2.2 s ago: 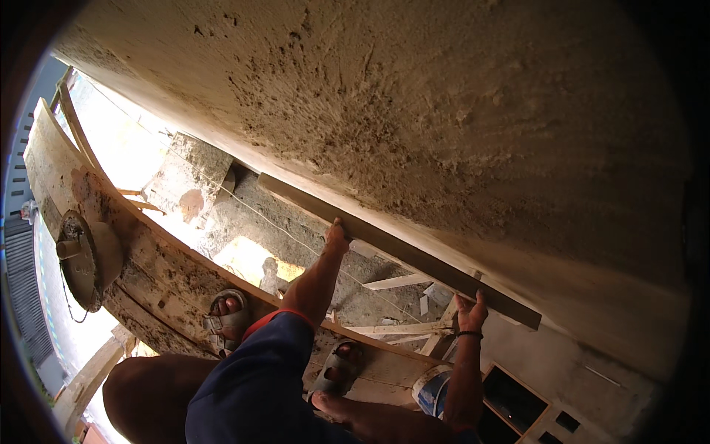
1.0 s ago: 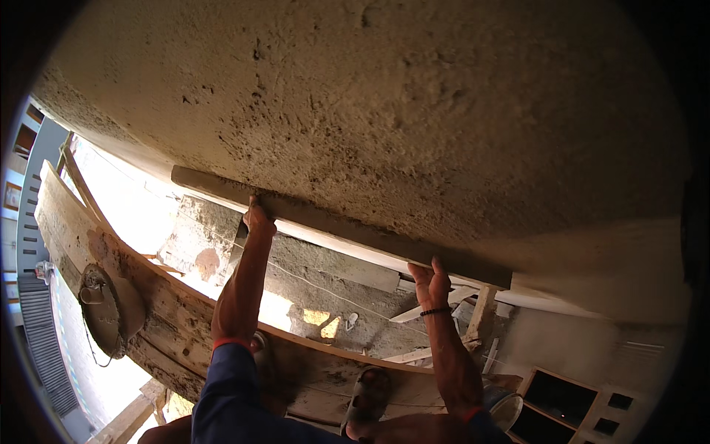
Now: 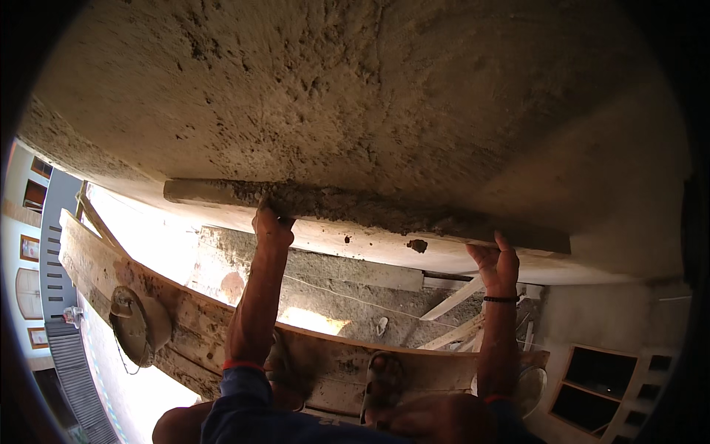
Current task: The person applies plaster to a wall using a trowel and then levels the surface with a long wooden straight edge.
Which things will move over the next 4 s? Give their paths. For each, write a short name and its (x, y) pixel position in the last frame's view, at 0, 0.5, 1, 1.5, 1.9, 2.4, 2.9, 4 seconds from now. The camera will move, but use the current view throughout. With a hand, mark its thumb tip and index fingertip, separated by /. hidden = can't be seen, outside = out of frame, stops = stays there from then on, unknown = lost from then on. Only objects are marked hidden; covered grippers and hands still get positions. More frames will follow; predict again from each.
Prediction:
long wooden straight edge: (375, 213) (383, 224) (348, 280) (75, 318) hidden hidden hidden hidden
left hand: (277, 197)/(279, 191) (273, 208)/(282, 197) (245, 262)/(252, 267) (105, 327)/(113, 314) (60, 305)/(54, 286) (57, 309)/(56, 286) (75, 330)/(75, 301) (315, 285)/(347, 258)
right hand: (496, 233)/(489, 229) (546, 260)/(535, 242) (619, 291)/(597, 259) unknown

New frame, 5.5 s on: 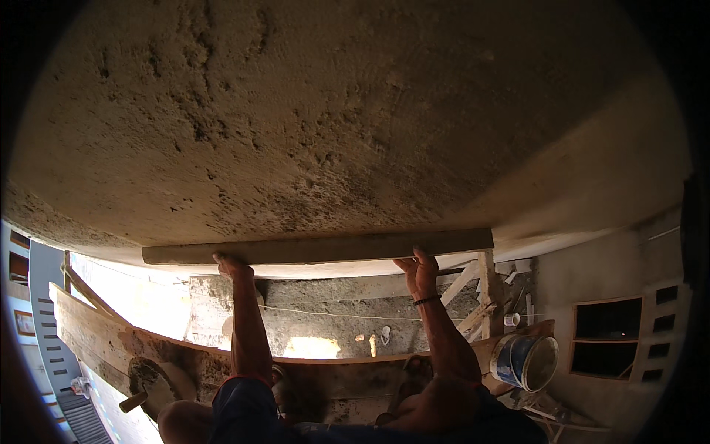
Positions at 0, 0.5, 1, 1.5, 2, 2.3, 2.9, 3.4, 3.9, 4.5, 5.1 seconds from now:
long wooden straight edge: (324, 249) (356, 237) (333, 232) (403, 193) (382, 222) (362, 289) (355, 302) (358, 265) (358, 228) (322, 170) (382, 182)
left hand: (213, 252)/(224, 248) (225, 243)/(237, 235) (194, 232)/(198, 219) (205, 208)/(219, 181) (206, 234)/(219, 206) (235, 286)/(241, 270) (271, 287)/(280, 283) (220, 261)/(226, 244) (221, 237)/(229, 221) (73, 204)/(80, 183) (127, 203)/(133, 182)
right hand: (416, 248)/(413, 244) (490, 230)/(484, 222) (428, 229)/(432, 229) (565, 189)/(553, 182) (568, 211)/(560, 200) (503, 279)/(501, 268) (449, 285)/(449, 281) (490, 266)/(492, 257) (482, 247)/(509, 223) (503, 192)/(523, 174) (540, 207)/(557, 190)

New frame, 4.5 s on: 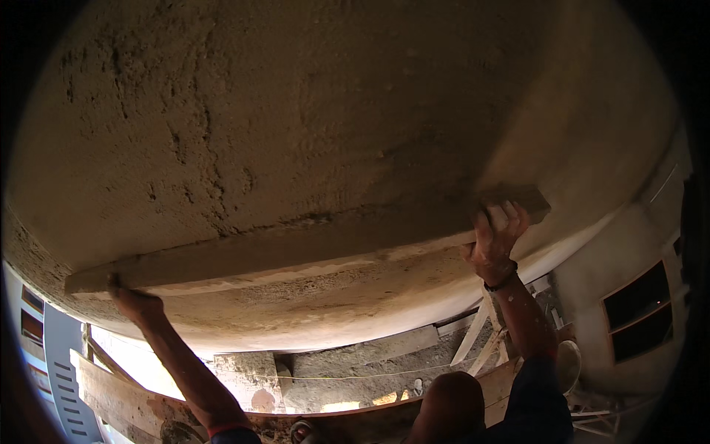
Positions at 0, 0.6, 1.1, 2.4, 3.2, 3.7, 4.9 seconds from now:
long wooden straight edge: (311, 250) (356, 251) (273, 119) (61, 67) (327, 362) (338, 337) hidden
left hand: (111, 281)/(114, 264) (163, 284)/(165, 267) (55, 225)/(42, 211) unknown
right hand: (462, 231)/(472, 212) (506, 230)/(514, 211) (455, 122)/(480, 62) unknown

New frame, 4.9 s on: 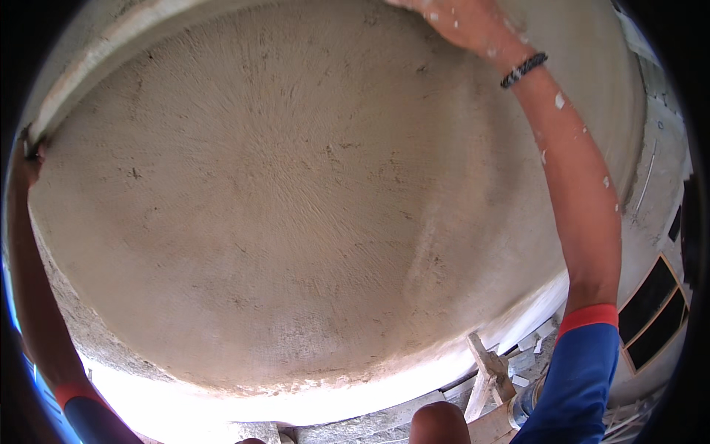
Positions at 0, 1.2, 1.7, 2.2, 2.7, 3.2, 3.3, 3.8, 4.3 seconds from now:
long wooden straight edge: (172, 9) outside (230, 138) hidden (202, 2) (296, 268) (300, 291) (318, 371) (335, 405)
right hand: outside outside (493, 151)/(491, 114) unknown

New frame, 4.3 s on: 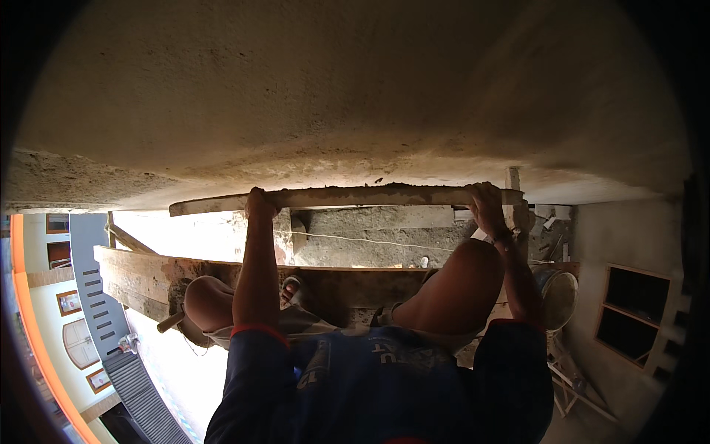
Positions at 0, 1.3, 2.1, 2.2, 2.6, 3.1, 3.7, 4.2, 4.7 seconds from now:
long wooden straight edge: (355, 198) hidden hidden hidden hidden hidden hidden hidden outside

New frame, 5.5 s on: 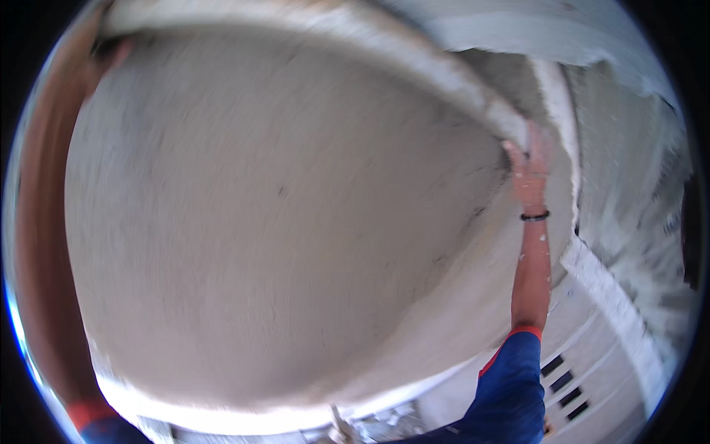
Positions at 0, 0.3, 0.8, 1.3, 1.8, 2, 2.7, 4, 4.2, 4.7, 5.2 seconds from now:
long wooden straight edge: (349, 28) (320, 107) (260, 303) (225, 401) (223, 410) (235, 409) (255, 394) hidden hidden hidden hidden
left hand: (108, 13)/(112, 15) (119, 53)/(124, 70) (111, 273)/(118, 270) (89, 367)/(93, 364) (132, 372)/(137, 385) (138, 377)/(143, 383) (147, 387)/(150, 377) unknown
right hand: (506, 144)/(524, 123) (486, 195)/(504, 173) (402, 318)/(403, 303) (360, 394)/(354, 379) (332, 412)/(324, 397) (355, 405)/(345, 391) (387, 375)/(383, 360) (323, 412)/(334, 408) (320, 417)/(329, 415) (279, 418)/(276, 416) outside

